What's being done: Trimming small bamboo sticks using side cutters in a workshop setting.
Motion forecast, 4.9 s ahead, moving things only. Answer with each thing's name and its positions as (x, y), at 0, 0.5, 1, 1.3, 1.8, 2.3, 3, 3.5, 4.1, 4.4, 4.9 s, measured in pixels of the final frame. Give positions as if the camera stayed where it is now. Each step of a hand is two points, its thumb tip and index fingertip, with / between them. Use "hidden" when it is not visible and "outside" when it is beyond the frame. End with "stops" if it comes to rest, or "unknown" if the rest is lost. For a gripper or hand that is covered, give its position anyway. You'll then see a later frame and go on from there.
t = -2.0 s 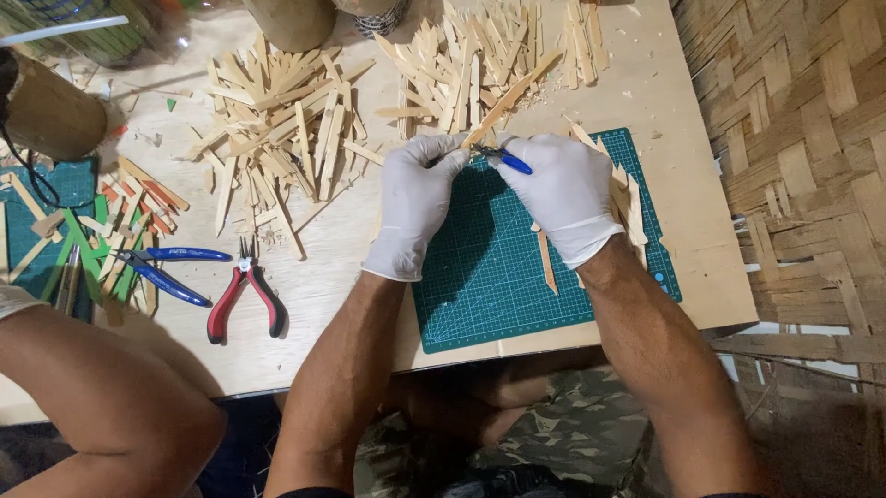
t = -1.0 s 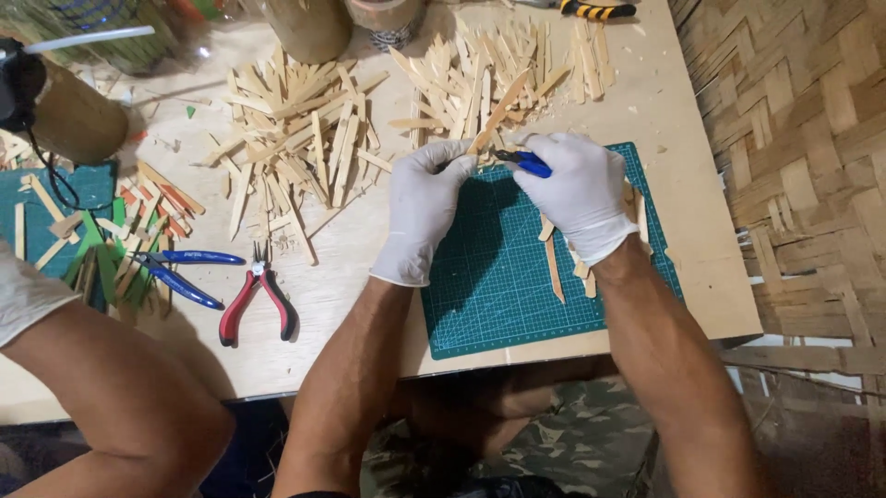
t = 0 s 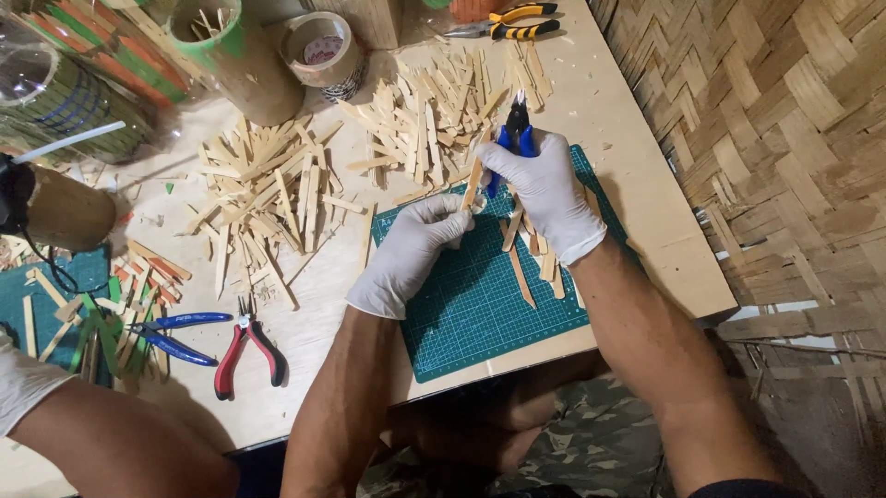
blue-handled side cutters: (516, 131) (525, 133) (511, 145) (481, 174) (482, 173) (516, 135) (533, 130) (523, 127) (525, 126) (527, 126) (557, 131)
pale bamboo stick: (475, 177) (478, 187) (476, 181) (430, 153) (425, 147) (469, 175) (458, 168) (356, 174) (229, 169) hidden hidden
left hand: (479, 216)/(477, 214) (464, 198)/(482, 210) (468, 213)/(479, 223) (433, 182)/(438, 184) (434, 179)/(436, 181) (467, 195)/(460, 196) (427, 178)/(428, 181) (394, 188)/(392, 178) (252, 178)/(248, 176) (231, 171)/(185, 170) (450, 189)/(458, 198)
right hand: (470, 148)/(492, 160) (476, 149)/(492, 159) (463, 166)/(476, 168) (449, 176)/(459, 171) (457, 173)/(461, 179) (471, 149)/(490, 154) (497, 139)/(510, 139) (486, 133)/(501, 125) (492, 133)/(501, 130) (495, 128)/(506, 125) (536, 133)/(546, 148)

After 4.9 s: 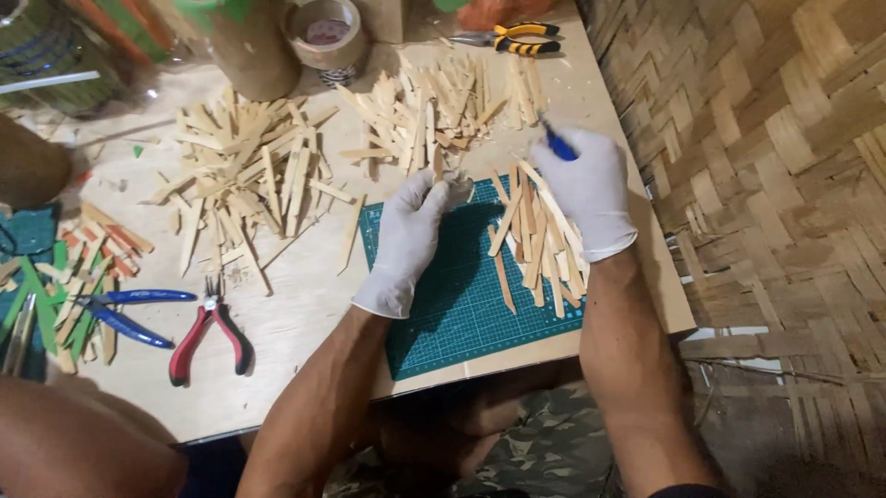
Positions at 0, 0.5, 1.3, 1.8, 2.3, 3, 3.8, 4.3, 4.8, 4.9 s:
blue-handled side cutters: (556, 141) (517, 183) (544, 147) (508, 160) (492, 167) (491, 164) (478, 169) (478, 178) stops
orange-brown bamboo stick: (438, 166) (446, 179) (458, 191) (463, 196) (460, 184) (444, 182) (416, 169) (416, 173) (410, 175) (407, 175)
pale bamboo stick: hidden hidden (516, 193) (477, 197) (459, 190) (445, 184) (416, 170) (416, 174) (410, 176) (408, 176)
left hand: (453, 184)/(460, 193) (467, 199)/(463, 198) (470, 198)/(463, 192) (470, 207)/(463, 190) (461, 201)/(454, 184) (455, 186)/(449, 181) (410, 165)/(401, 133) (395, 157)/(401, 141) (376, 153)/(385, 149) (373, 152)/(384, 149)
right hand: (537, 141)/(545, 156) (505, 204)/(525, 206) (516, 168)/(529, 168) (482, 173)/(490, 181) (472, 180)/(473, 177) (458, 170)/(462, 177) (450, 182)/(459, 186) (446, 189)/(456, 185) (443, 193)/(450, 187) (441, 192)/(449, 188)

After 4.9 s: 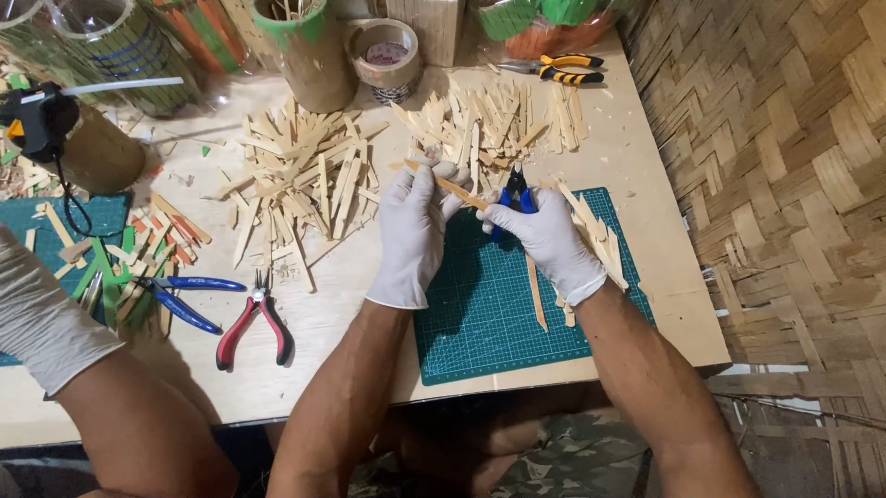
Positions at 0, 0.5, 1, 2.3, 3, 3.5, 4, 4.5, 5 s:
blue-handled side cutters: (515, 195) (516, 193) (522, 200) (521, 196) (520, 200) (529, 197) (495, 209) stops
orange-brown bamboo stick: (451, 188) (447, 183) (477, 172) (482, 187) (486, 194) (486, 189) (449, 197) (457, 205) (452, 208)
pale bamboo stick: (451, 190) (447, 184) hidden hidden hidden hidden (449, 199) (457, 207) (452, 209)
left hand: (422, 165)/(432, 162) (421, 163)/(434, 159) (460, 180)/(472, 170) (475, 195)/(487, 169) (471, 192)/(493, 175) (481, 202)/(489, 182) (427, 169)/(441, 155) (423, 167)/(438, 169) (423, 163)/(434, 173)
right hand: (482, 207)/(489, 204) (482, 208)/(488, 199) (491, 196)/(498, 195) (507, 199)/(512, 169) (516, 203)/(520, 187) (498, 193)/(522, 194) (461, 226)/(482, 236) (464, 225)/(478, 225) (468, 225)/(481, 230)

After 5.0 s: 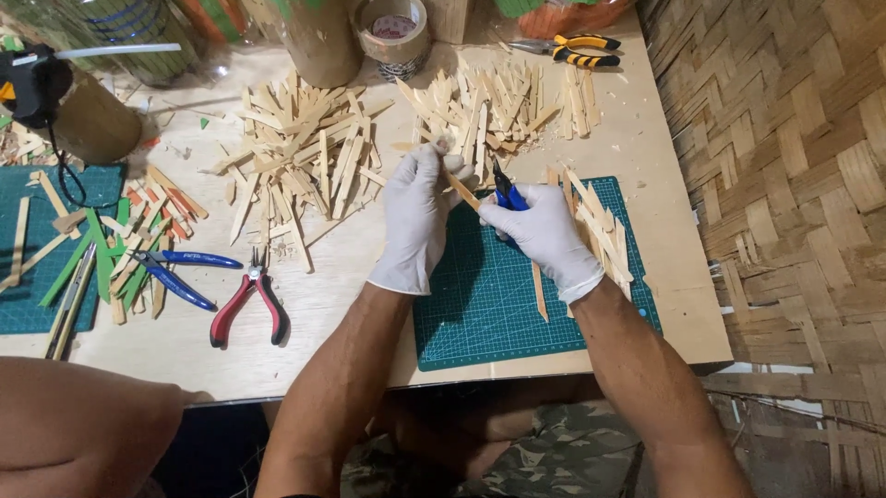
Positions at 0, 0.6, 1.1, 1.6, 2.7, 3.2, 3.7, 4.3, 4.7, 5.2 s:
blue-handled side cutters: (505, 194) (524, 179) (530, 176) (595, 146) (566, 161) (564, 163) (553, 172) (521, 207) stops
orange-brown bamboo stick: (461, 190) (468, 149) (478, 137) (540, 173) (520, 182) (520, 182) (505, 178) (487, 167) (492, 162) (496, 165)
pale bamboo stick: (461, 191) (468, 151) (478, 138) (541, 173) hidden hidden hidden hidden hidden hidden
left hand: (433, 141)/(443, 153) (460, 157)/(461, 142) (497, 176)/(497, 166) (523, 210)/(531, 207) (509, 193)/(524, 209) (508, 193)/(521, 206) (489, 189)/(500, 192) (473, 185)/(489, 188) (481, 179)/(493, 174) (484, 181)/(497, 175)
right hand: (477, 208)/(490, 214) (487, 194)/(503, 194) (490, 188)/(506, 191) (557, 151)/(561, 156) (525, 162)/(538, 177) (523, 163)/(535, 175) (516, 180)/(525, 195) (508, 209)/(510, 198) (499, 200)/(509, 207) (502, 198)/(511, 209)

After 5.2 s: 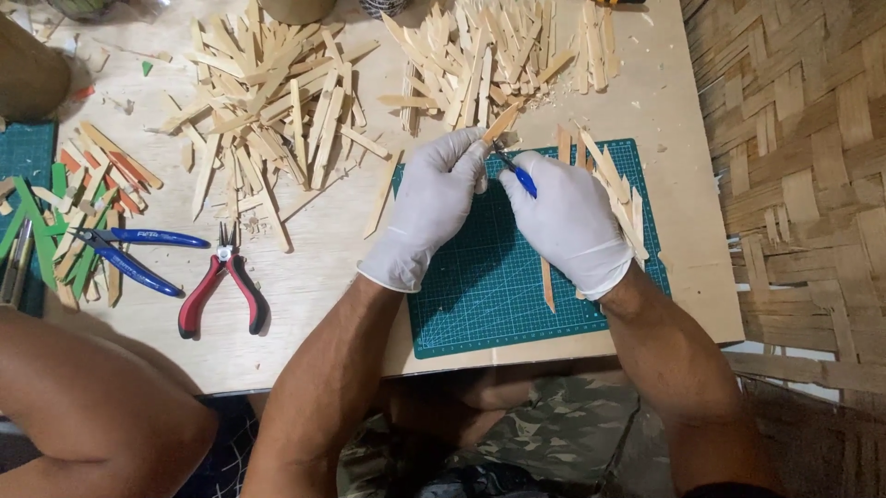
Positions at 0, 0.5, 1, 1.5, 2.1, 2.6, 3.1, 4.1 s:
orange-brown bamboo stick: (497, 127) (494, 126) (492, 124) (490, 124) (485, 121) (488, 145) (493, 152) (494, 154)
left hand: (482, 147)/(497, 138) (474, 148)/(488, 136) (478, 145)/(492, 135) (478, 144)/(491, 139) (471, 142)/(482, 133) (474, 161)/(487, 159) (476, 167)/(489, 164) (474, 168)/(488, 170)
right hand: (503, 168)/(513, 179) (504, 172)/(511, 180) (505, 168)/(516, 184) (506, 168)/(523, 190) (507, 165)/(520, 184) (517, 174)/(519, 178) (516, 180)/(515, 171) (521, 186)/(518, 176)

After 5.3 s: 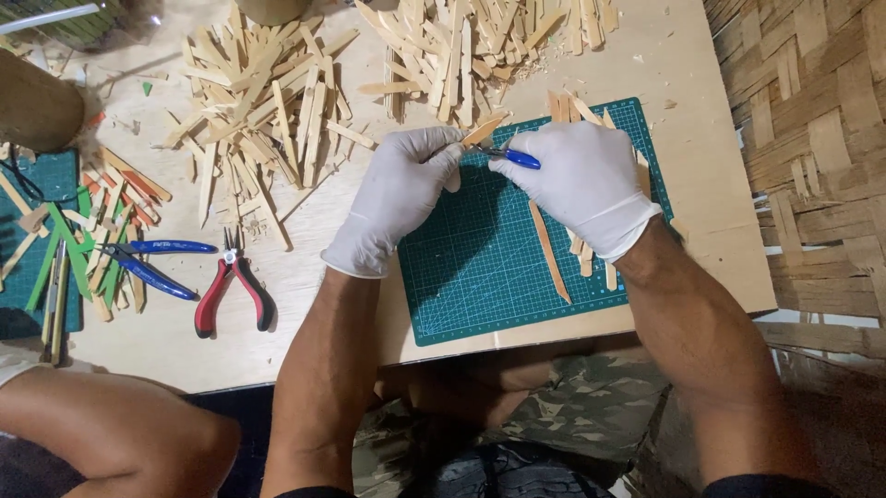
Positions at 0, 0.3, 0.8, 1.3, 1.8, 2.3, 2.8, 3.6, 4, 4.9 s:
blue-handled side cutters: (515, 156) (515, 155) (513, 155) (504, 148) (508, 140) (533, 103) (542, 102) (594, 70) (616, 60) (614, 63)
orange-brown bamboo stick: (479, 133) (479, 136) (479, 135) (487, 129) (483, 124) (484, 97) (492, 102) (510, 131) (525, 116) (526, 119)
left hand: (459, 153)/(473, 151) (459, 154)/(472, 150) (461, 154)/(474, 152) (461, 152)/(473, 152) (460, 143)/(475, 139) (475, 115)/(482, 97) (484, 117)/(487, 121) (486, 120)/(500, 128) (512, 143)/(520, 147) (503, 153)/(514, 148)
right hand: (502, 159)/(507, 153) (498, 159)/(514, 161) (478, 185)/(524, 169) (504, 138)/(530, 156) (506, 135)/(528, 140) (475, 128)/(485, 125) (487, 124)/(500, 127) (533, 84)/(544, 103) (550, 67)/(560, 86) (556, 70)/(564, 85)

